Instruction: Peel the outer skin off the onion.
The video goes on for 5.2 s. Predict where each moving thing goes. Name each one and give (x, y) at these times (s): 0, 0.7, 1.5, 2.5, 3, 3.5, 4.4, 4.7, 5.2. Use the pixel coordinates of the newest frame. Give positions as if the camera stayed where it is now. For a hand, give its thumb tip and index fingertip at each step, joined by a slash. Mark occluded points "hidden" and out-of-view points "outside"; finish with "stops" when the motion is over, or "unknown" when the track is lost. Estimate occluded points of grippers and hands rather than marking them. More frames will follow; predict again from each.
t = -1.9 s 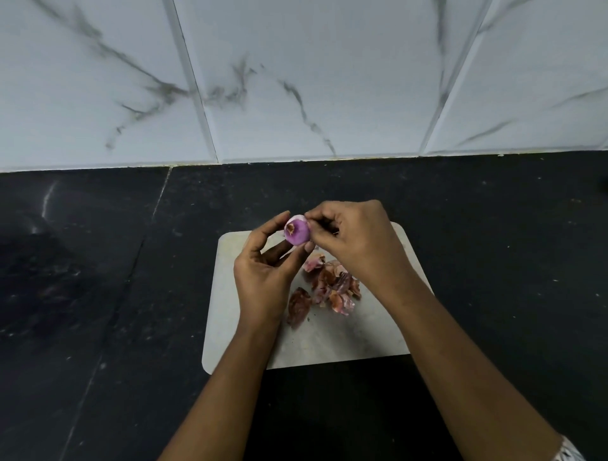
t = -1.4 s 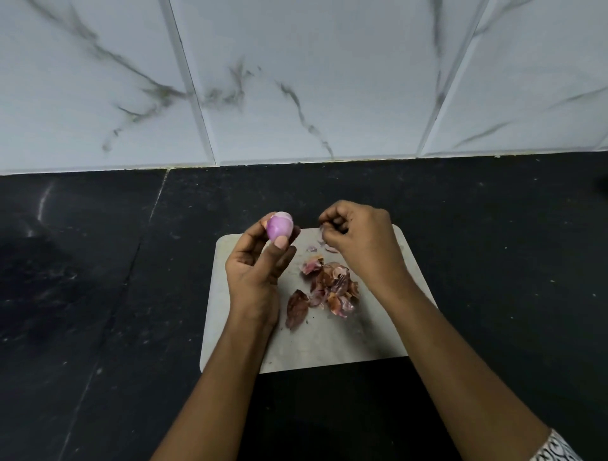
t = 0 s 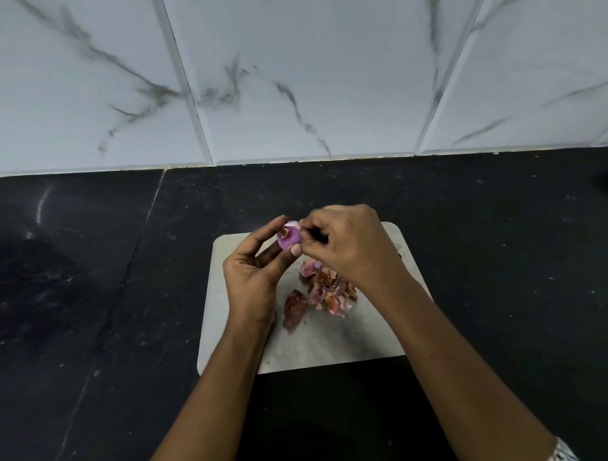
left hand: (303, 250)/(287, 216) (296, 245)/(287, 213) (301, 246)/(290, 215) (302, 249)/(291, 218) (301, 248)/(295, 210) (293, 244)/(291, 213) (283, 236)/(287, 215) (295, 240)/(284, 208) (303, 245)/(293, 217)
right hand: (292, 237)/(304, 229) (327, 251)/(319, 250) (300, 228)/(299, 209) (316, 216)/(315, 213) (296, 232)/(293, 205) (291, 228)/(295, 215) (294, 241)/(287, 211) (300, 228)/(297, 215) (307, 230)/(314, 230)

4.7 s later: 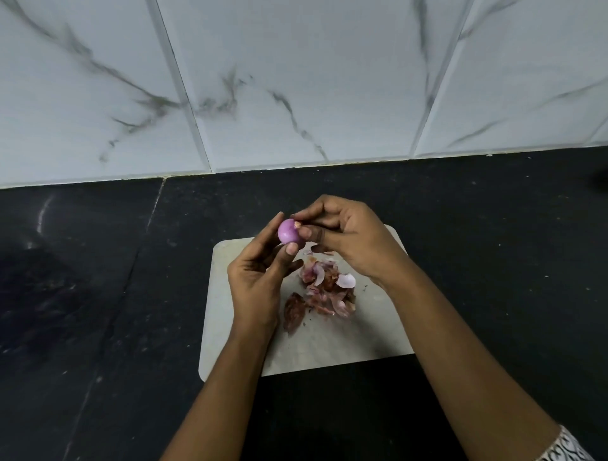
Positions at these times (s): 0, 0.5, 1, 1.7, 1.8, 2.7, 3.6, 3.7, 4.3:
small purple onion: (292, 232) (294, 238) (296, 244) (297, 244) (294, 245) (291, 242) (290, 241) (292, 241) (298, 249)
left hand: (293, 243)/(282, 213) (300, 249)/(290, 221) (305, 262)/(297, 234) (305, 252)/(297, 226) (301, 250)/(294, 226) (305, 249)/(297, 225) (307, 256)/(287, 227) (307, 258)/(289, 228) (311, 262)/(299, 237)
right hand: (298, 232)/(294, 219) (304, 234)/(312, 234) (310, 232)/(309, 238) (312, 245)/(319, 244) (310, 252)/(319, 250) (303, 231)/(307, 233) (317, 240)/(310, 228) (310, 234)/(298, 222) (305, 241)/(314, 238)

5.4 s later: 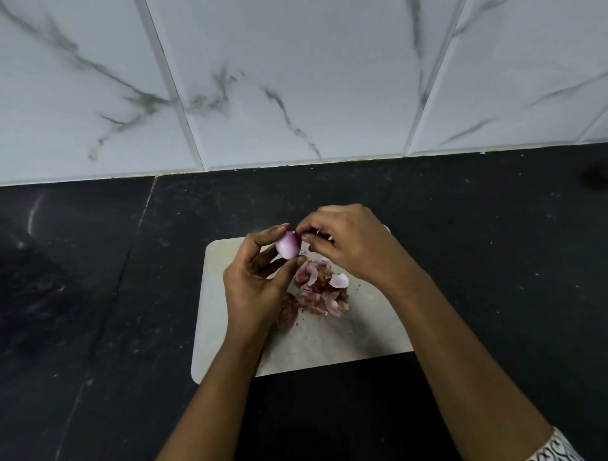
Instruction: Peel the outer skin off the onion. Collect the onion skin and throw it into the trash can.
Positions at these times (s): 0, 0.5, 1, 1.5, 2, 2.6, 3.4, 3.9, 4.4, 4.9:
small purple onion: (289, 244) (284, 243) (274, 256) (268, 253) (285, 245) (304, 251) (317, 270) (452, 257) (452, 263) (452, 263)
bunch of reddish onion skins: (318, 290) (318, 290) (318, 290) (318, 290) (318, 290) (318, 290) (318, 290) (318, 290) (318, 290) (298, 296)
left hand: (301, 260)/(288, 229) (285, 241)/(287, 228) (270, 239)/(292, 247) (266, 240)/(290, 251) (295, 251)/(288, 227) (315, 265)/(304, 237) (332, 280)/(314, 253) (268, 257)/(266, 228) (256, 257)/(254, 239) (270, 253)/(273, 239)
right hand: (302, 233)/(295, 226) (302, 231)/(300, 230) (291, 236)/(287, 235) (284, 233)/(283, 233) (319, 231)/(307, 226) (324, 236)/(314, 242) (319, 268)/(323, 251) (441, 263)/(450, 244) (328, 263)/(316, 230) (304, 270)/(299, 272)

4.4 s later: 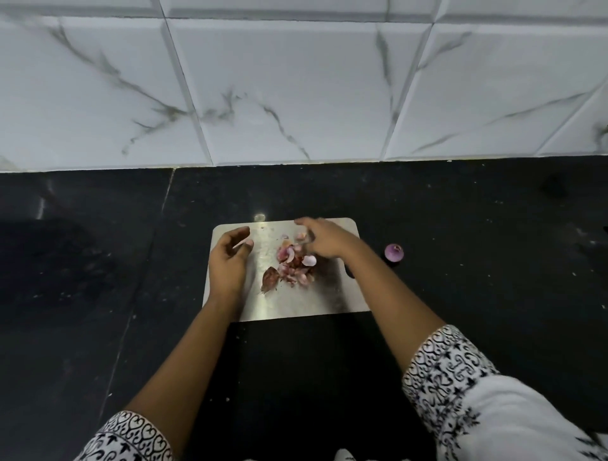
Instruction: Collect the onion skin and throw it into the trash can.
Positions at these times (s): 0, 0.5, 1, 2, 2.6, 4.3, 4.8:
bunch of reddish onion skins: (292, 266) (279, 270) (263, 245) (218, 267) (244, 273) (255, 285) (229, 269)
left hand: (248, 241)/(248, 228) (259, 238)/(262, 228) (244, 217)/(278, 215) (200, 245)/(217, 252) (237, 246)/(250, 248) unknown
right hand: (301, 248)/(295, 222) (283, 251)/(280, 253) (260, 237)/(255, 228) (265, 275)/(262, 264) (245, 266)/(238, 261) (260, 279)/(244, 263) (293, 270)/(286, 247)

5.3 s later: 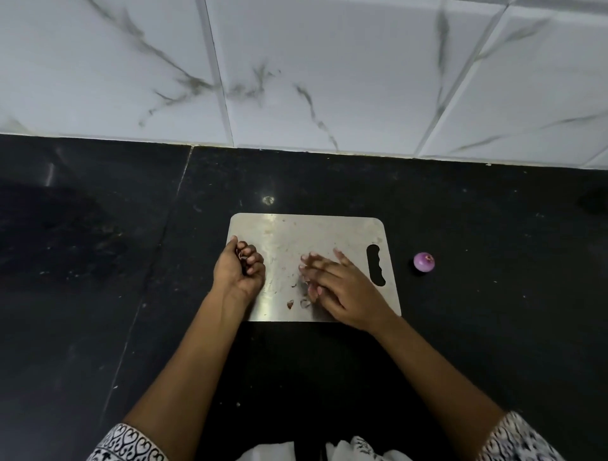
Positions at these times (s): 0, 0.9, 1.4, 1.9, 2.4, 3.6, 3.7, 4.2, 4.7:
bunch of reddish onion skins: (243, 263) (249, 266) (261, 268) (259, 274) (258, 280) (245, 296) (245, 295) (251, 294) (296, 286)
left hand: (240, 236)/(243, 245) (245, 238)/(248, 248) (257, 242)/(261, 252) (280, 263)/(295, 265) (254, 254)/(252, 265) (243, 268)/(242, 281) (244, 268)/(243, 281) (246, 268)/(248, 280) (285, 260)/(293, 272)
right hand: (317, 285)/(300, 265) (306, 293)/(291, 260) (338, 260)/(329, 256) (285, 294)/(271, 265) (322, 294)/(315, 267) (306, 311)/(301, 305) (300, 320)/(288, 312) (322, 333)/(312, 325) (343, 276)/(344, 266)

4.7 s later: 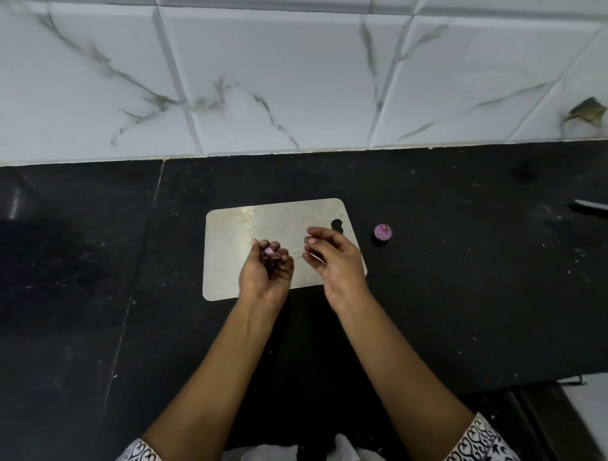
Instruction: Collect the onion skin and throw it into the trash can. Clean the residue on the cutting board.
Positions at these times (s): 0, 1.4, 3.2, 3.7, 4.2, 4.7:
bunch of reddish onion skins: (271, 259) outside (373, 458) stops
left hand: (259, 240)/(266, 246) outside unknown
right hand: (308, 243)/(308, 232) outside outside outside outside outside

